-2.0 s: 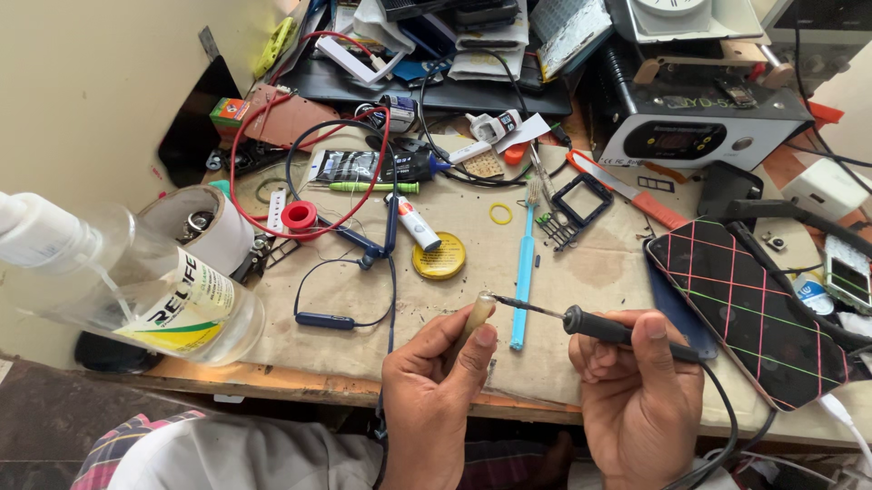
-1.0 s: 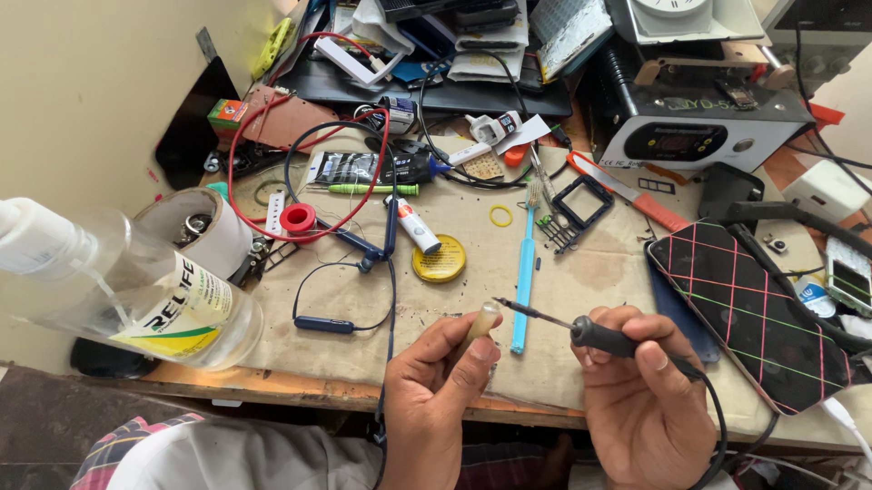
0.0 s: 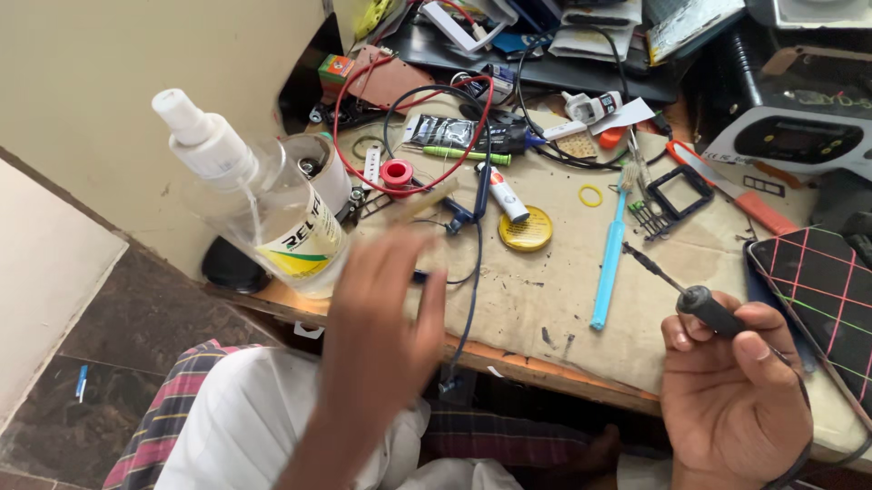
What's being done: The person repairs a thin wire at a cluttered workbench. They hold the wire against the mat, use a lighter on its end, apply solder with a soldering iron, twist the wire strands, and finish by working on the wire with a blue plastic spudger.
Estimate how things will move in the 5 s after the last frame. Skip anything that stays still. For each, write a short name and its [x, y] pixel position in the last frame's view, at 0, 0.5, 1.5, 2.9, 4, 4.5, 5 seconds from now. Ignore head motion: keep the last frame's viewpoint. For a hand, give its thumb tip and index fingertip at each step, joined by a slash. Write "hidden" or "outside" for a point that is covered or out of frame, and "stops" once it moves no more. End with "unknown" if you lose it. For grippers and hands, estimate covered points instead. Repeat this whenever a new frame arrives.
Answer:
black-handled soldering iron: [711, 313] [695, 322] [563, 378] [550, 377] [550, 378] [504, 415] [507, 410]
left hand: [436, 283]/[426, 254] [449, 391]/[444, 376] [398, 434]/[387, 405] [403, 445]/[400, 436] [386, 433]/[384, 431] [374, 438]/[382, 429] [372, 435]/[382, 431]
right hand: [749, 351]/[746, 332] [741, 357]/[724, 343] [598, 395]/[593, 378] [582, 394]/[581, 375] [584, 395]/[582, 377] [528, 426]/[535, 408] [526, 427]/[532, 410]

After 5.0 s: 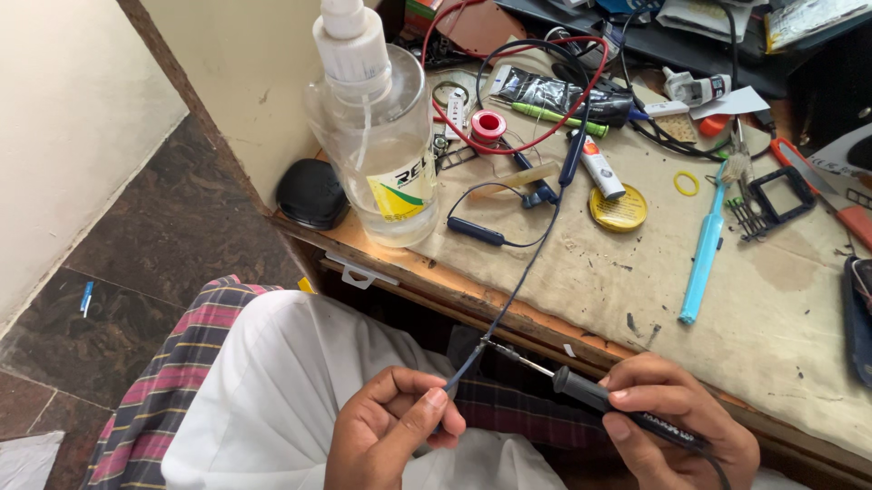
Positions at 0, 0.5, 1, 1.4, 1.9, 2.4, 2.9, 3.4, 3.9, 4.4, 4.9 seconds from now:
black-handled soldering iron: [586, 392] [584, 401] [588, 390] [587, 402] [592, 401] [591, 405] [590, 397] [595, 397] [565, 386] [574, 397] [562, 402]
left hand: [433, 396]/[441, 393] [437, 393]/[445, 394] [437, 397]/[443, 392] [454, 416]/[442, 406] [458, 412]/[448, 412] [455, 413]/[444, 413] [457, 415]/[450, 415] [447, 413]/[438, 402] [416, 390]/[442, 386] [420, 396]/[456, 412] [421, 398]/[457, 415]
right hand: [605, 412]/[617, 396] [603, 422]/[616, 408] [605, 414]/[617, 404] [607, 425]/[620, 410] [615, 425]/[629, 412] [616, 429]/[631, 416] [609, 422]/[623, 409] [615, 424]/[629, 418] [584, 410]/[596, 393] [588, 428]/[604, 414] [581, 431]/[595, 415]

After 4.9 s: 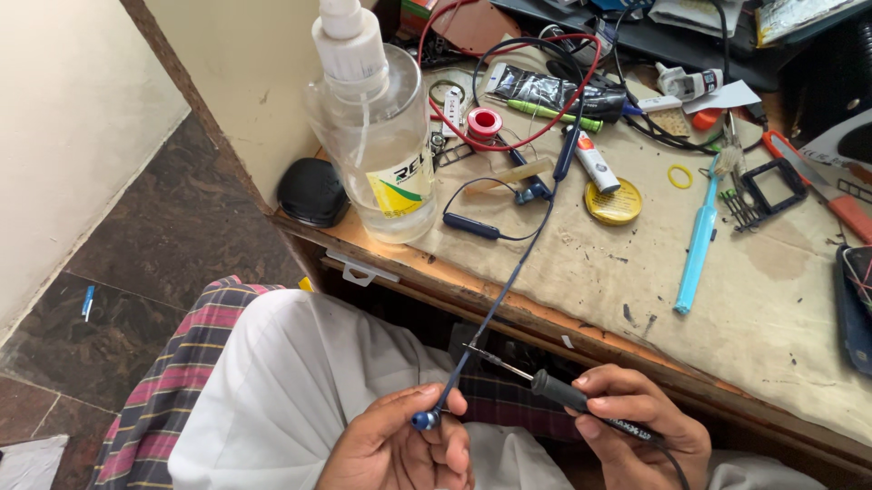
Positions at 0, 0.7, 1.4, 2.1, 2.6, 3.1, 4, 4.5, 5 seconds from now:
black-handled soldering iron: [561, 392] [569, 390] [565, 387] [564, 397] [565, 401] [546, 381] [551, 379] [547, 383] [546, 392]
left hand: [423, 391]/[458, 407] [423, 390]/[458, 406] [425, 392]/[459, 408] [427, 392]/[458, 407] [415, 387]/[403, 371] [418, 396]/[404, 379] [416, 388]/[412, 379] [410, 385]/[415, 376] [402, 384]/[415, 379]
right hand: [580, 421]/[593, 404] [586, 420]/[598, 404] [584, 415]/[594, 399] [589, 421]/[597, 403] [590, 418]/[599, 397] [568, 403]/[578, 385] [572, 403]/[579, 387] [569, 406]/[577, 390] [570, 413]/[580, 395]

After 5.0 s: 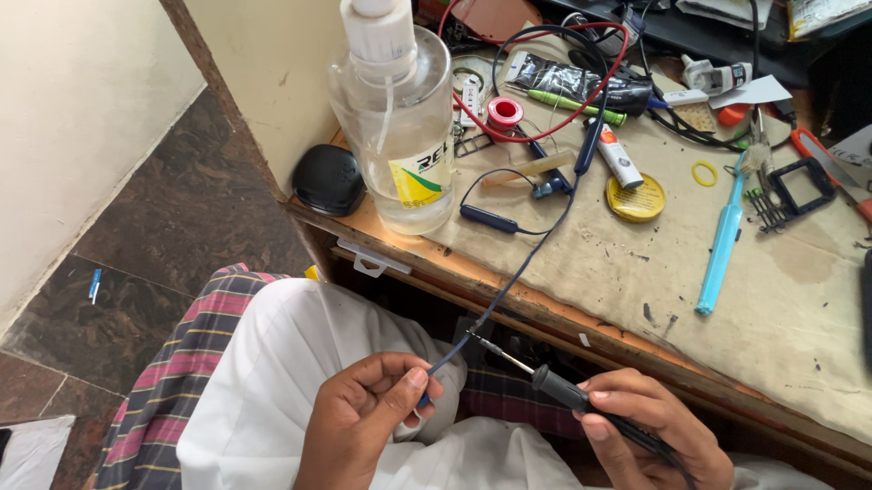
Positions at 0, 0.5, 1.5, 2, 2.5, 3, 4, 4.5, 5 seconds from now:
black-handled soldering iron: [563, 391] [566, 390] [726, 385] [825, 309] [837, 295] [854, 295] [853, 300] [846, 298] [827, 284]
dark blue neckband earphones with thin wire: [574, 192] [573, 192] [570, 193] [575, 192] [579, 184] [594, 166] [600, 175] stops
left hand: [414, 377]/[427, 372] [413, 367]/[430, 376] [465, 372]/[463, 345] [478, 339]/[473, 309] [491, 326]/[476, 298] [566, 208]/[557, 200] [498, 346]/[486, 312] [452, 367]/[448, 340] [457, 377]/[449, 356]
right hand: [587, 412]/[598, 394] [594, 409]/[602, 396] [773, 438]/[771, 411] outside/[869, 354] outside outside outside outside outside/[857, 308]

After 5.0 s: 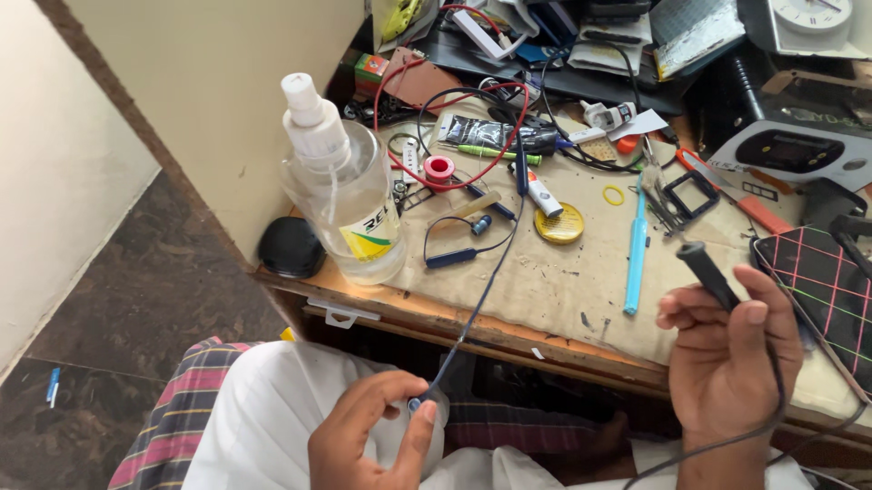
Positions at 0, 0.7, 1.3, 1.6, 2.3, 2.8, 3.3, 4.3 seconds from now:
black-handled soldering iron: [708, 274] [592, 263] [666, 364] [590, 407] [571, 395] [572, 400] [584, 390] [574, 412]
left hand: [429, 406]/[419, 388] [499, 426]/[483, 409] [490, 423]/[470, 406] [478, 424]/[458, 406] [460, 427]/[443, 407] [460, 433]/[445, 411] [451, 430]/[439, 403] [442, 428]/[427, 409]
right hand: [756, 309]/[733, 289] [564, 316]/[560, 305] [737, 428]/[697, 369] [634, 455]/[621, 418] [622, 426]/[600, 399] [629, 427]/[603, 402] [638, 425]/[613, 397] [641, 444]/[612, 413]

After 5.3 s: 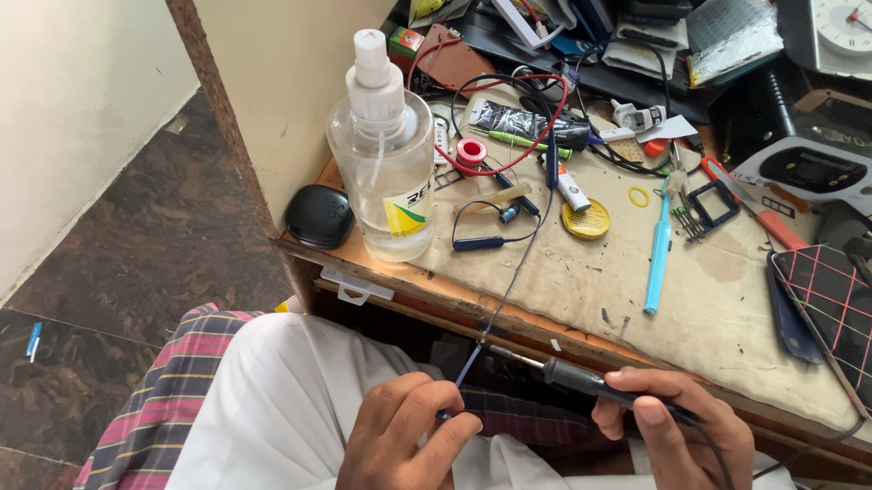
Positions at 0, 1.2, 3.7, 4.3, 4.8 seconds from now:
black-handled soldering iron: [580, 380] [583, 375] outside outside hidden
right hand: [648, 397]/[621, 379] [653, 395]/[623, 375] outside outside [612, 391]/[593, 382]

